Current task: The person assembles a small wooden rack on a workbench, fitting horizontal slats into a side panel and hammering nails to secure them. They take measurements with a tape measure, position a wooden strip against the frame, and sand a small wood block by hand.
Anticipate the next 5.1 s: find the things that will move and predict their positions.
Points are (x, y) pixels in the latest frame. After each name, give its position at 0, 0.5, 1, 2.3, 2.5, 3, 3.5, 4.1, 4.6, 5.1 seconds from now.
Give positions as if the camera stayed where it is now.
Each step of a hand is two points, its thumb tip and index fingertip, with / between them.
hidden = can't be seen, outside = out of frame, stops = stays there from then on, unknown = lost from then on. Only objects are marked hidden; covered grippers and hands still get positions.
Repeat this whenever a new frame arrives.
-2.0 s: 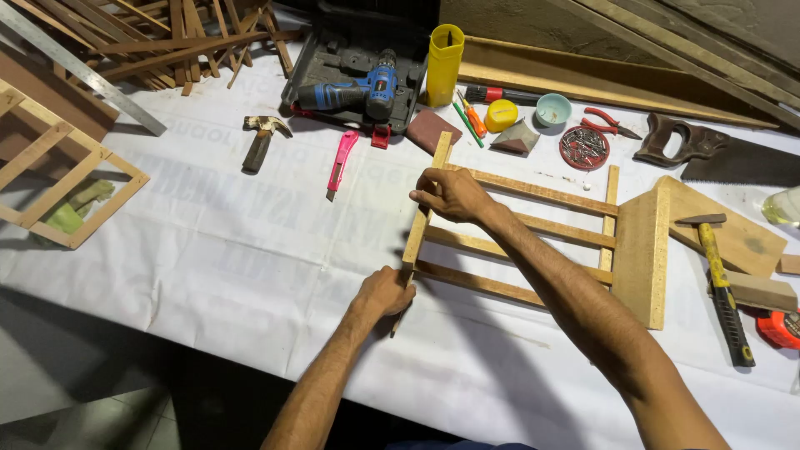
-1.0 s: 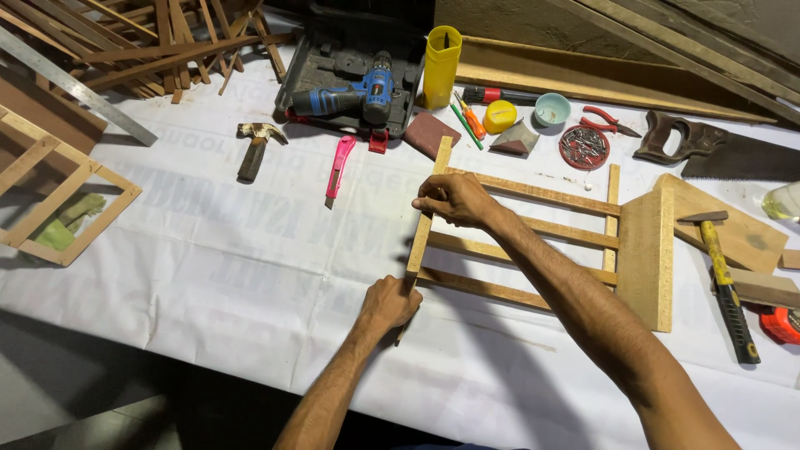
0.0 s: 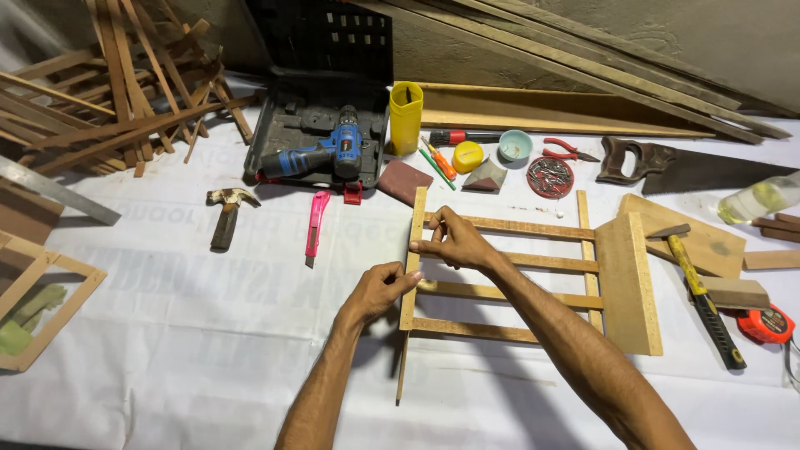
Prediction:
slatted wooden rack: (525, 279) (525, 279) (510, 272) (486, 274) (486, 274) (483, 272) (485, 264) stops
thin wooden support stick: (591, 283) (591, 283) (591, 283) (579, 288) (582, 289) (584, 288) (608, 215) stops
left hand: (419, 274)/(395, 292) (481, 230)/(461, 225) (576, 264)/(567, 252) (540, 269)/(557, 252) (540, 271)/(558, 252) (541, 268)/(556, 253) (577, 246)/(582, 218) outside outside outside
right hand: (413, 245)/(434, 231) (501, 214)/(517, 206) (657, 220)/(676, 221) (575, 213)/(587, 214) (576, 214)/(588, 214) (582, 211)/(594, 214) (632, 204)/(640, 217) outside outside outside

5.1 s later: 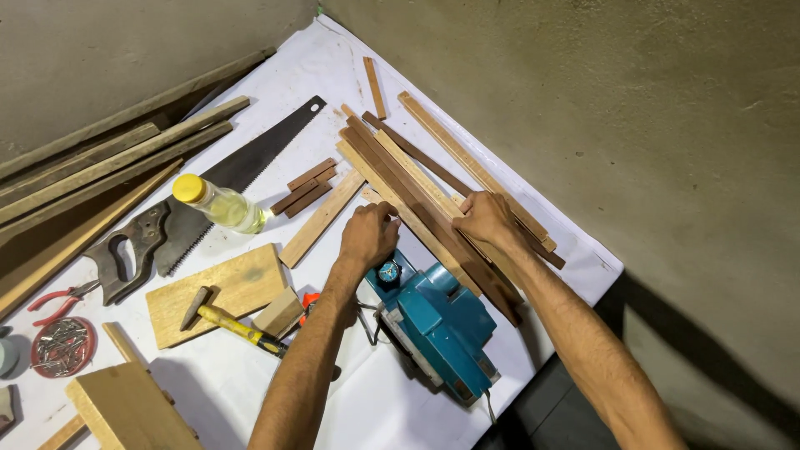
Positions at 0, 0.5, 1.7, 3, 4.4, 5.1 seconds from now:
flat light wooden slat: (438, 196) (425, 167) outside outside outside outside
left hand: (396, 225)/(392, 217) (383, 218)/(378, 206) outside outside outside (193, 406)/(172, 388)
right hand: (454, 225)/(465, 213) (448, 197)/(461, 190) outside outside outside (242, 360)/(240, 343)

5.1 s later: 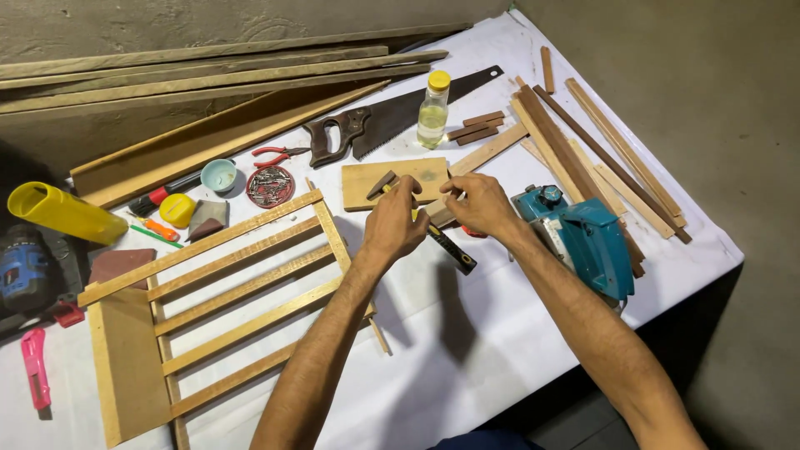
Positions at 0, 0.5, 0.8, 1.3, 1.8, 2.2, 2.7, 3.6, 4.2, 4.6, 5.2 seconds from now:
orange tape measure: (474, 230) (463, 215) (470, 215) (408, 224) (229, 297) (135, 339) (199, 260) (255, 228) (316, 198) (315, 198) (365, 214)
left hand: (422, 209)/(416, 190) (429, 226)/(414, 211) (437, 209)/(427, 199) (383, 206)/(381, 204) (204, 285)/(213, 288) (103, 332)/(111, 327) (51, 320)/(59, 319) (103, 288)/(104, 286) (187, 252)/(181, 252) (184, 251)/(179, 253) (344, 205)/(336, 196)
right hand: (447, 200)/(445, 190) (456, 233)/(461, 194) (477, 236)/(477, 198) (425, 252)/(391, 209) (239, 312)/(227, 289) (125, 349)/(143, 328) (186, 250)/(199, 264) (250, 220)/(255, 225) (313, 204)/(309, 198) (315, 204)/(311, 200) (354, 234)/(369, 214)

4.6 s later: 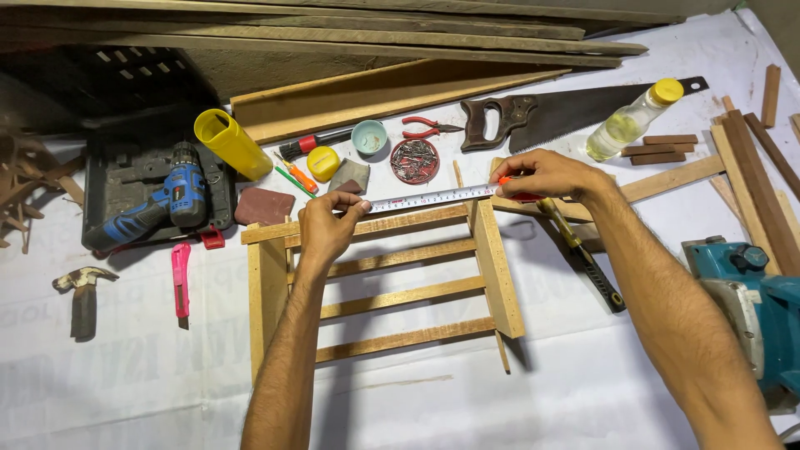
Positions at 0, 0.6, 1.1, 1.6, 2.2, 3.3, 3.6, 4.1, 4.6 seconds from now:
orange tape measure: (519, 189) (598, 227) (650, 234) (632, 236) hidden (645, 238) stops
left hand: (366, 204)/(357, 203) (563, 207)/(552, 194) (610, 230)/(601, 223) (588, 238)/(581, 226) (584, 211)/(574, 202) (386, 165)/(376, 157) (388, 161)/(378, 154) (385, 155)/(374, 150) (382, 159)/(370, 154)
right hand: (503, 193)/(494, 186) (568, 243)/(580, 223) (621, 247)/(655, 227) (612, 252)/(638, 214) (587, 232)/(578, 214) (427, 168)/(423, 164) (414, 164)/(417, 161) (411, 156)/(412, 155) (413, 151)/(409, 147)

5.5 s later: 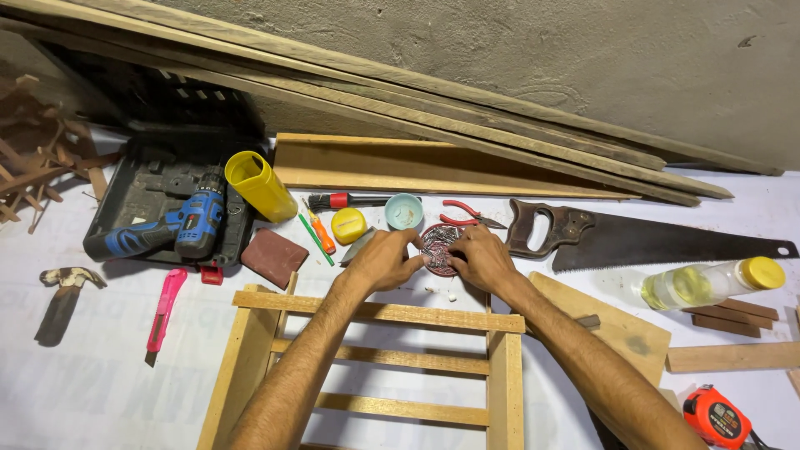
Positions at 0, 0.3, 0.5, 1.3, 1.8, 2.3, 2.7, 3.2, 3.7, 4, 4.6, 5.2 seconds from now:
flat light wooden slat: (380, 312) (380, 312) (380, 312) (380, 312) (380, 312) (380, 312) (380, 312) (380, 312) (363, 315) (364, 315) (360, 314) (358, 312)
hammer with yellow and black handle: (606, 412) (606, 412) (606, 412) (606, 412) (606, 412) (589, 400) (590, 356) (584, 333) (592, 354) (590, 358) (582, 377) (578, 373)
small metal nail: hidden hidden hidden (517, 305) (678, 449) (569, 389) (477, 309) (498, 315) (499, 317) (499, 319) (494, 320) hidden
left hand: (424, 260)/(418, 246) (427, 260)/(420, 249) (427, 255)/(422, 245) (508, 308)/(495, 294) outside (568, 395)/(567, 387) (474, 310)/(476, 303) (494, 314)/(492, 311) (495, 319)/(492, 315) (493, 320)/(493, 317) (493, 324)/(488, 316) (501, 346)/(486, 314)
right hand: (448, 265)/(451, 252) (448, 258)/(455, 255) (449, 249)/(452, 248) (526, 298)/(517, 288) outside/(679, 434) (575, 405)/(590, 387) (588, 367)/(588, 357) (579, 341)/(560, 334) (583, 360)/(569, 333) (581, 368)/(567, 336) (572, 389)/(549, 339) (576, 387)/(557, 336)

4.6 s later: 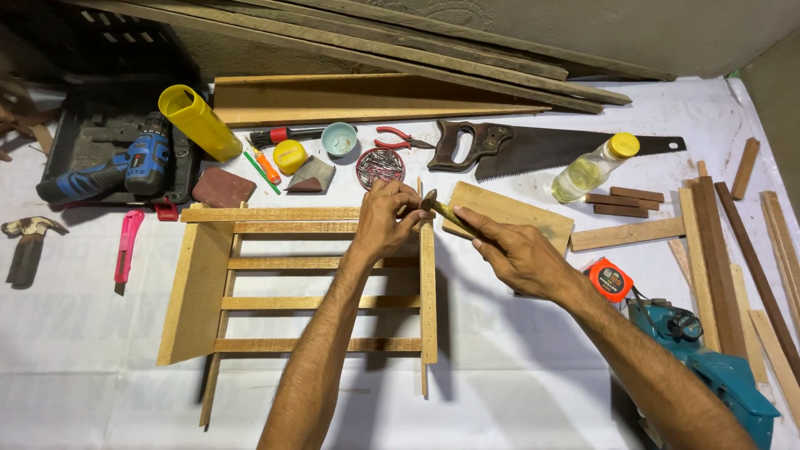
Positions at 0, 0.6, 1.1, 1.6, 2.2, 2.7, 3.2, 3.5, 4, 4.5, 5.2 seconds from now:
hammer with yellow and black handle: (485, 235) (480, 229) (466, 230) (465, 231) (465, 231) (465, 244) (468, 242) (467, 245) (527, 264) (557, 318) (598, 366)
left hand: (424, 215)/(420, 209) (431, 233)/(420, 209) (433, 234)/(418, 216) (430, 236)/(420, 214) (431, 234)/(422, 212) (432, 236)/(421, 213) (429, 233)/(422, 213) (430, 233)/(420, 214) (431, 233)/(430, 205) (501, 274)/(513, 263) (597, 296)/(596, 281)
right hand: (477, 244)/(457, 206) (478, 239)/(461, 198) (469, 246)/(449, 203) (471, 245)/(452, 202) (471, 250)/(455, 206) (472, 255)/(455, 213) (472, 253)/(454, 213) (469, 249)/(454, 209) (514, 267)/(515, 244) (547, 318)/(551, 305) (610, 339)/(641, 309)

